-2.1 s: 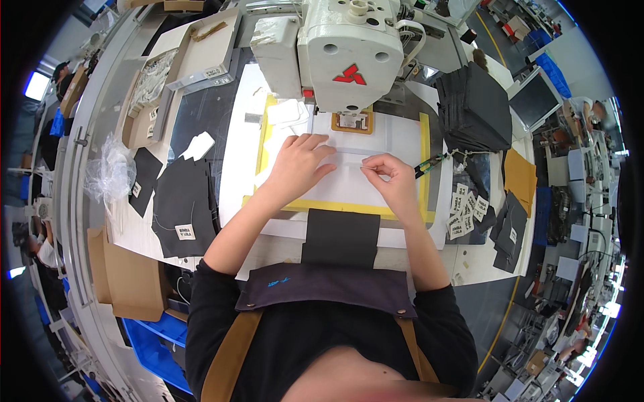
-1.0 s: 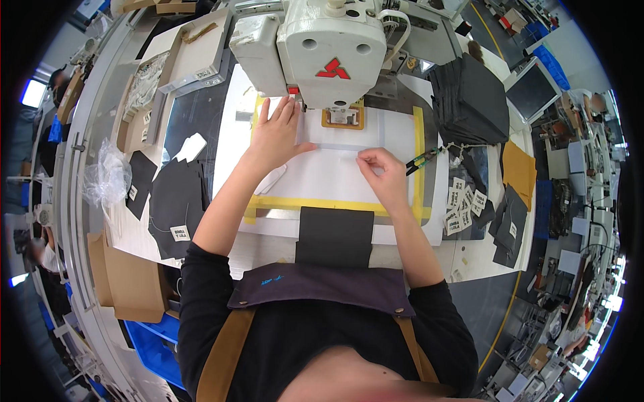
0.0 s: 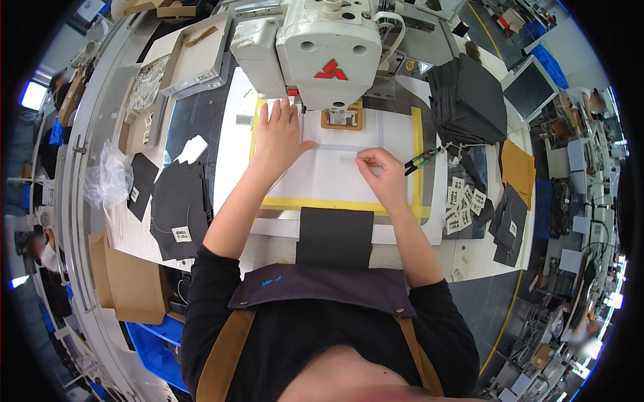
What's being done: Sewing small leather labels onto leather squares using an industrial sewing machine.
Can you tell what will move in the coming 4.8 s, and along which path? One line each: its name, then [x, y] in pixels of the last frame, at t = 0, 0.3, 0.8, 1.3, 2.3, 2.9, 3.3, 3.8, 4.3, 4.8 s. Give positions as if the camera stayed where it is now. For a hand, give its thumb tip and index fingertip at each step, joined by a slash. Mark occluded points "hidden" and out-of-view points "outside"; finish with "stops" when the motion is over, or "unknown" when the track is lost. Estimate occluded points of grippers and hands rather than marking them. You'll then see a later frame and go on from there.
small white backing patch: [346, 156] [345, 153] [347, 144] [342, 140] [342, 119] stops
left hand: [314, 140]/[289, 105] [337, 164]/[343, 153] [333, 154]/[337, 152] [333, 162]/[337, 145] [355, 173]/[352, 133] [362, 167]/[353, 122] [364, 168]/[353, 122] [364, 169]/[354, 123] [363, 172]/[357, 122] [346, 214]/[352, 185]
right hand: [359, 161]/[361, 158] [356, 160]/[357, 155] [360, 149]/[357, 143] [352, 161]/[349, 150] [343, 164]/[345, 140] [343, 163]/[344, 139] [344, 163]/[345, 138] [343, 164]/[344, 140] [346, 174]/[351, 147] [363, 243]/[370, 212]

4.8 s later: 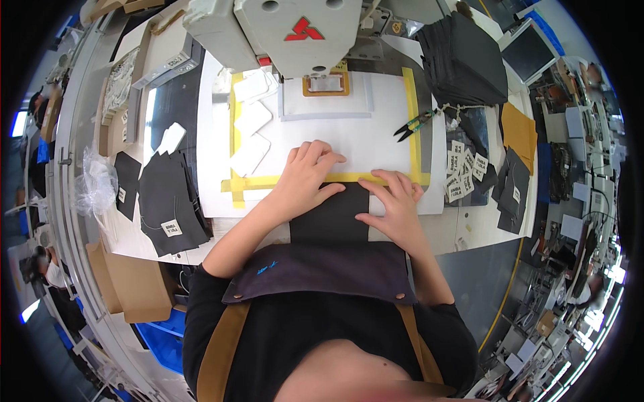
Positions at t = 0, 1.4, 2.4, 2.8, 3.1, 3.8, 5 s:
black leather square: [330, 212] [332, 217] [361, 162] [358, 157] [359, 152] [394, 117] [330, 89]
left hand: [340, 187]/[343, 156] [326, 199]/[332, 193] [370, 171]/[374, 137] [358, 201]/[369, 184] [345, 202]/[356, 190] [352, 147]/[362, 140] [295, 121]/[305, 109]
right hand: [360, 217]/[365, 183] [363, 208]/[370, 196] [387, 168]/[401, 132] [383, 174]/[373, 151] [391, 174]/[378, 140] [415, 143]/[421, 106] [369, 117]/[359, 103]

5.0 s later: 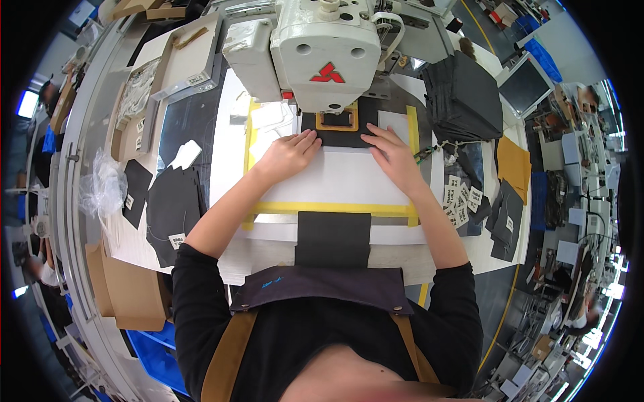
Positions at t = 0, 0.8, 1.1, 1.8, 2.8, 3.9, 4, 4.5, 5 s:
left hand: [304, 151]/[314, 140] [305, 154]/[308, 138] [308, 157]/[301, 141] [320, 174]/[312, 142] [326, 176]/[311, 142] [307, 112]/[304, 102] [305, 113]/[302, 105] [283, 108]/[278, 103] [273, 133]/[273, 109]
right hand: [373, 150]/[365, 137] [378, 149]/[365, 137] [377, 154]/[365, 144] [367, 164]/[364, 149] [368, 167]/[365, 150] [368, 167]/[366, 148] [368, 167]/[366, 149] [368, 166]/[365, 148] [393, 172]/[395, 153]

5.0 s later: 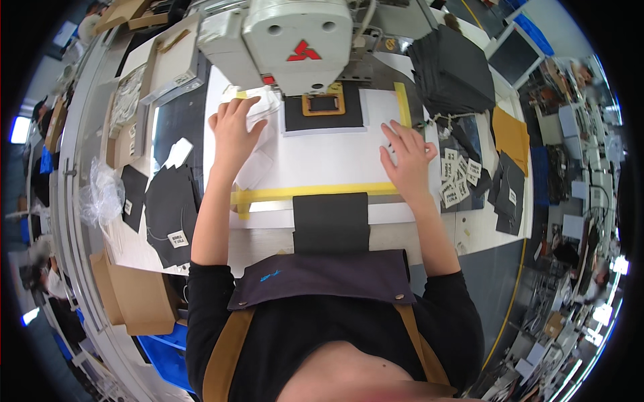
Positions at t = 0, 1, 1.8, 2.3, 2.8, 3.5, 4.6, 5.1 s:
small cream BIMBA Y LOLA label: hidden [459, 189] [320, 121] [317, 106] [316, 104] [320, 102] stops
left hand: [261, 123]/[257, 100] [316, 160]/[320, 144] [311, 127]/[314, 121] [312, 132]/[316, 119] [323, 141]/[320, 115] [330, 140]/[324, 111] [316, 134]/[295, 98] unknown
right hand: [385, 150]/[385, 130] [452, 194]/[455, 190] [330, 127]/[327, 120] [326, 111]/[322, 106] [325, 110]/[320, 104] [336, 132]/[330, 111] [319, 131]/[317, 105] [326, 133]/[324, 110]

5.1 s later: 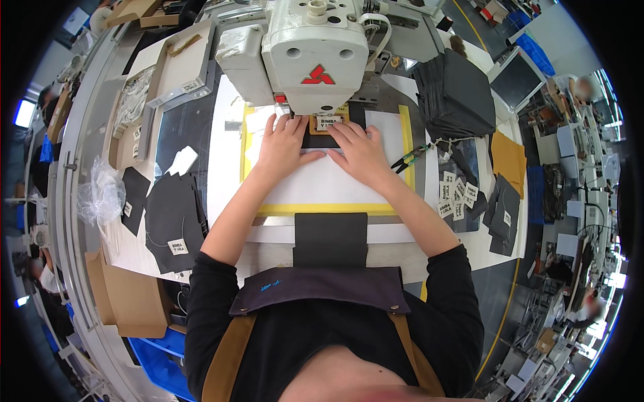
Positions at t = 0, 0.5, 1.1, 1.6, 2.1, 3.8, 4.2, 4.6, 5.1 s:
small cream BIMBA Y LOLA label: [329, 123] [329, 123] [329, 124] [330, 124] [329, 115] [308, 121] [308, 119] [314, 118] [322, 117]
right hand: [331, 152]/[331, 129] [330, 148]/[327, 125] [334, 150]/[328, 127] [335, 151]/[330, 128] [335, 139]/[331, 117] [322, 156]/[324, 142] [324, 150]/[325, 134] [323, 149]/[324, 138] [320, 153]/[322, 153]

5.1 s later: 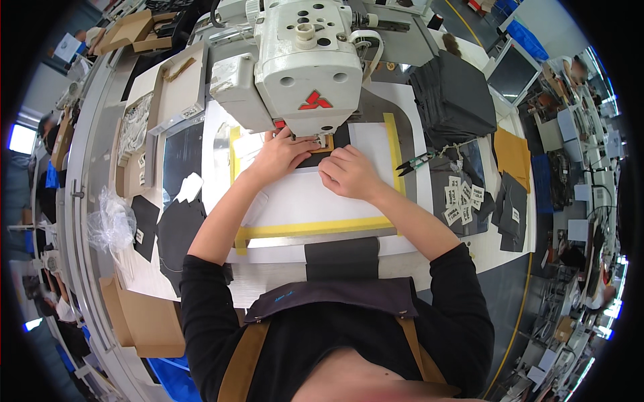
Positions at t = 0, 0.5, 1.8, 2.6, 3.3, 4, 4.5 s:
black leather square: [314, 144] [314, 144] [314, 144] [314, 144] [332, 142] [342, 158] [351, 192]
small cream BIMBA Y LOLA label: [315, 142] [315, 142] [315, 142] [315, 142] [315, 142] [345, 171] [357, 208]
left hand: [307, 155]/[315, 148] [305, 155]/[314, 148] [302, 148]/[315, 140] [288, 151]/[294, 142] [299, 164]/[302, 165] [307, 185]/[315, 178] [320, 232]/[330, 224]
right hand: [325, 170]/[326, 170] [322, 177]/[324, 178] [334, 193]/[336, 192] [358, 198]/[357, 187] [366, 179]/[365, 165] [376, 186]/[370, 179] [429, 174]/[429, 157]

